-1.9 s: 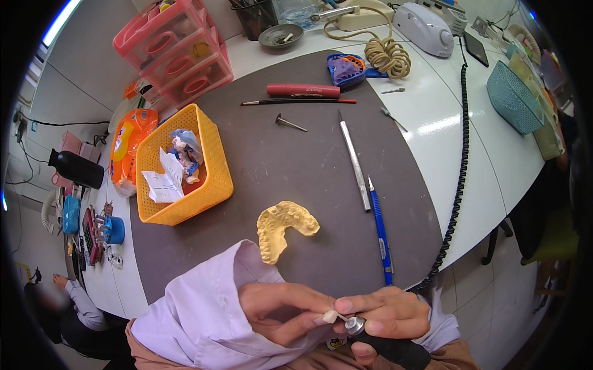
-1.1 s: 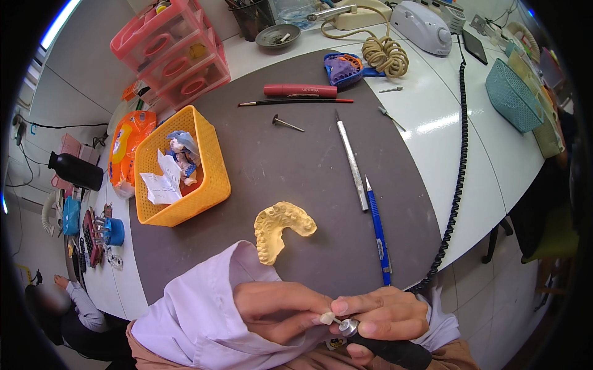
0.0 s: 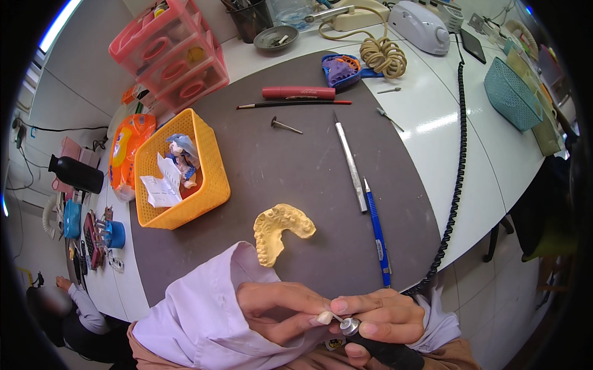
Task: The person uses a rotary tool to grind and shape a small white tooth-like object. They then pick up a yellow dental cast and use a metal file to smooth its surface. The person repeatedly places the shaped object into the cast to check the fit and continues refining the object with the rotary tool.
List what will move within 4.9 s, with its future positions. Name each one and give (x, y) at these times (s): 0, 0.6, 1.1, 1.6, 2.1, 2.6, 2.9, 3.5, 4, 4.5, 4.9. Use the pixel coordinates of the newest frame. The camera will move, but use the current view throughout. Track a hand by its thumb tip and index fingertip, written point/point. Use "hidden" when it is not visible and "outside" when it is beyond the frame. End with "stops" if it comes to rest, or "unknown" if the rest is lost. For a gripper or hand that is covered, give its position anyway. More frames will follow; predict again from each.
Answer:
black rotary handpiece: (384, 351) (380, 352) (380, 352) (381, 352) (390, 348) (390, 347) (393, 346) stops
small white tooth crown: (325, 317) (325, 318) (325, 317) (325, 316) (328, 322) (330, 323) (330, 323) (330, 323) (329, 323) (329, 326) (329, 330)
right hand: (344, 347)/(362, 331) (339, 345)/(363, 331) (344, 354)/(363, 335) (340, 344)/(357, 330) (353, 358)/(373, 333) (349, 344)/(365, 324) (351, 346)/(370, 327) (351, 345)/(369, 324) (351, 346)/(368, 324) (354, 354)/(371, 327) (355, 354)/(370, 330)

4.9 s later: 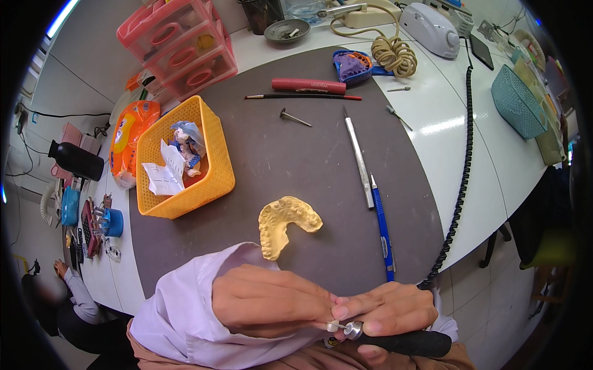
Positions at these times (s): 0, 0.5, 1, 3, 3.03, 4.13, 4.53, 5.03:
black rotary handpiece: (398, 341) (400, 339) (401, 339) (401, 342) (400, 342) (389, 351) (391, 349) (402, 349)
small white tooth crown: (333, 327) (332, 328) (333, 328) (332, 329) (331, 328) (327, 322) (328, 322) (327, 315)
left hand: (315, 323)/(332, 311) (319, 327)/(327, 317) (319, 326)/(328, 317) (311, 330)/(334, 315) (311, 330)/(334, 314) (323, 319)/(327, 318) (323, 318)/(326, 318) (329, 316)/(336, 307)
right hand: (358, 352)/(377, 327) (359, 350)/(372, 325) (358, 356)/(374, 327) (362, 348)/(374, 332) (360, 348)/(373, 331) (347, 349)/(365, 336) (349, 350)/(365, 336) (364, 352)/(389, 339)

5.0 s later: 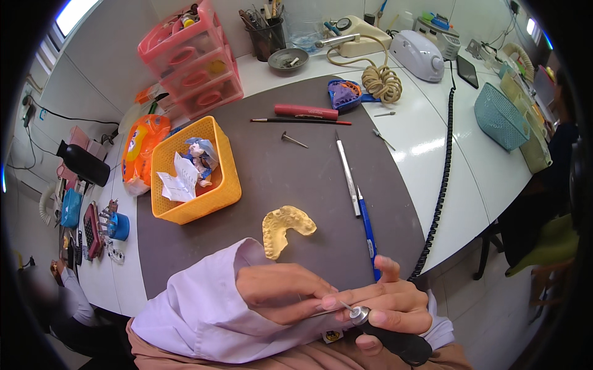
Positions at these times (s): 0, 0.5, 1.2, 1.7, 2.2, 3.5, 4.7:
black rotary handpiece: (391, 338) (451, 255) (402, 210) (396, 203) stops
small white tooth crown: (323, 303) (322, 295) (310, 296) (326, 285) (343, 273) (399, 216) hidden
left hand: (324, 308)/(330, 298) (307, 291)/(317, 289) (303, 302)/(294, 301) (301, 293)/(288, 290) (338, 281)/(332, 277) (276, 241)/(257, 211) (286, 245)/(265, 244)
right hand: (356, 337)/(376, 317) (406, 221)/(414, 200) (397, 172)/(378, 163) (406, 177)/(379, 152) (448, 184)/(452, 169) (378, 221)/(384, 205) (306, 232)/(302, 207)

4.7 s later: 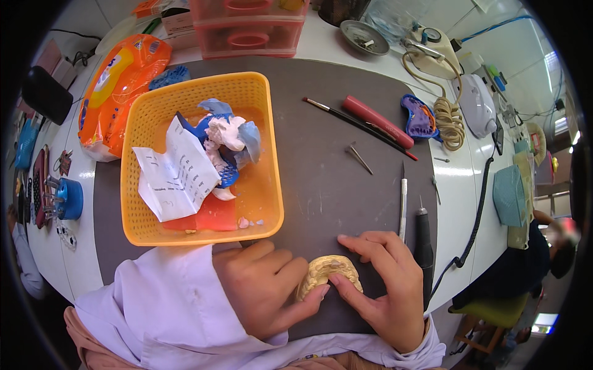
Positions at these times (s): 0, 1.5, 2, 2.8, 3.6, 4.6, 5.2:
small white tooth crown: hidden (345, 309) (349, 298) hidden (349, 290) (349, 295) (348, 302)
yellow dental cast: (329, 274) (343, 297) (341, 294) (332, 294) (337, 290) stops
left hand: (316, 290)/(290, 284) (318, 305)/(337, 274) (330, 320)/(332, 277) (330, 320)/(330, 286) (323, 314)/(330, 280) (330, 314)/(336, 281) (323, 313)/(340, 276)
right hand: (342, 278)/(349, 251) (341, 316)/(360, 284) (344, 308)/(360, 272) (340, 309)/(349, 288) (341, 306)/(366, 273) (338, 310)/(367, 277) (341, 307)/(363, 286)

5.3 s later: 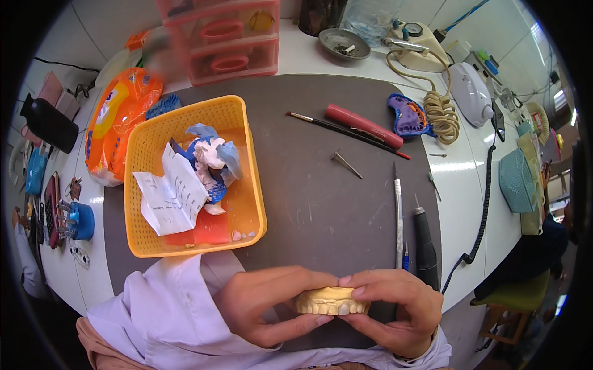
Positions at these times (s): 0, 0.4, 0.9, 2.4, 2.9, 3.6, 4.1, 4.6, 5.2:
small white tooth crown: (344, 309) (343, 310) (341, 304) (345, 296) (351, 260) (334, 269) (339, 274) (339, 261) (347, 275)
yellow dental cast: (332, 300) (332, 300) (333, 300) (346, 295) (344, 275) (334, 288) (339, 295) (341, 283) (356, 284)
left hand: (318, 320)/(334, 282) (319, 319)/(338, 280) (321, 317)/(332, 286) (338, 320)/(337, 282) (345, 305)/(340, 253) (315, 304)/(314, 285) (320, 312)/(324, 277) (328, 313)/(330, 259) (339, 317)/(335, 255)
right hand: (339, 313)/(357, 291) (340, 312)/(356, 292) (337, 313)/(348, 292) (373, 321)/(376, 291) (374, 284)/(367, 253) (368, 308)/(364, 273) (368, 324)/(364, 282) (379, 295)/(357, 261) (385, 261)/(356, 246)

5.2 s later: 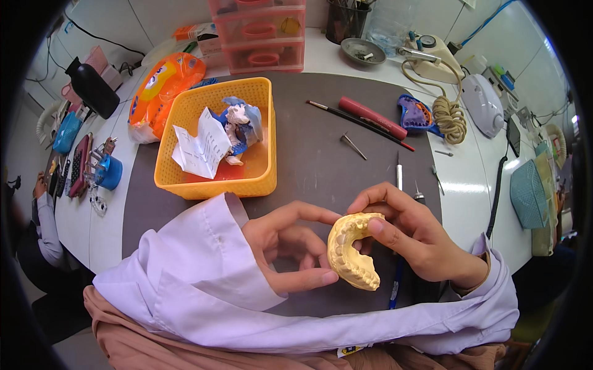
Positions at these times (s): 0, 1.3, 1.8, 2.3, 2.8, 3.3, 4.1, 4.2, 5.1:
small white tooth crown: (341, 239) (333, 256) (331, 266) (341, 260) (340, 261) (343, 258) (341, 254) (342, 254) (339, 259)
yellow dental cast: (348, 250) (338, 245) (324, 252) (329, 252) (329, 255) (330, 256) (331, 254) (331, 254) (333, 262)
left hand: (328, 284)/(333, 223) (328, 271)/(326, 196) (325, 286)/(314, 206) (326, 282)/(314, 215) (326, 280)/(320, 228) (324, 279)/(317, 230) (323, 275)/(316, 232) (323, 275)/(317, 232) (322, 284)/(340, 246)
right hand: (376, 223)/(352, 213) (351, 273)/(352, 221) (363, 255)/(352, 237) (370, 248)/(354, 231) (368, 250)/(352, 232) (365, 253)/(351, 228) (370, 251)/(349, 220) (370, 251)/(349, 220) (366, 261)/(350, 238)

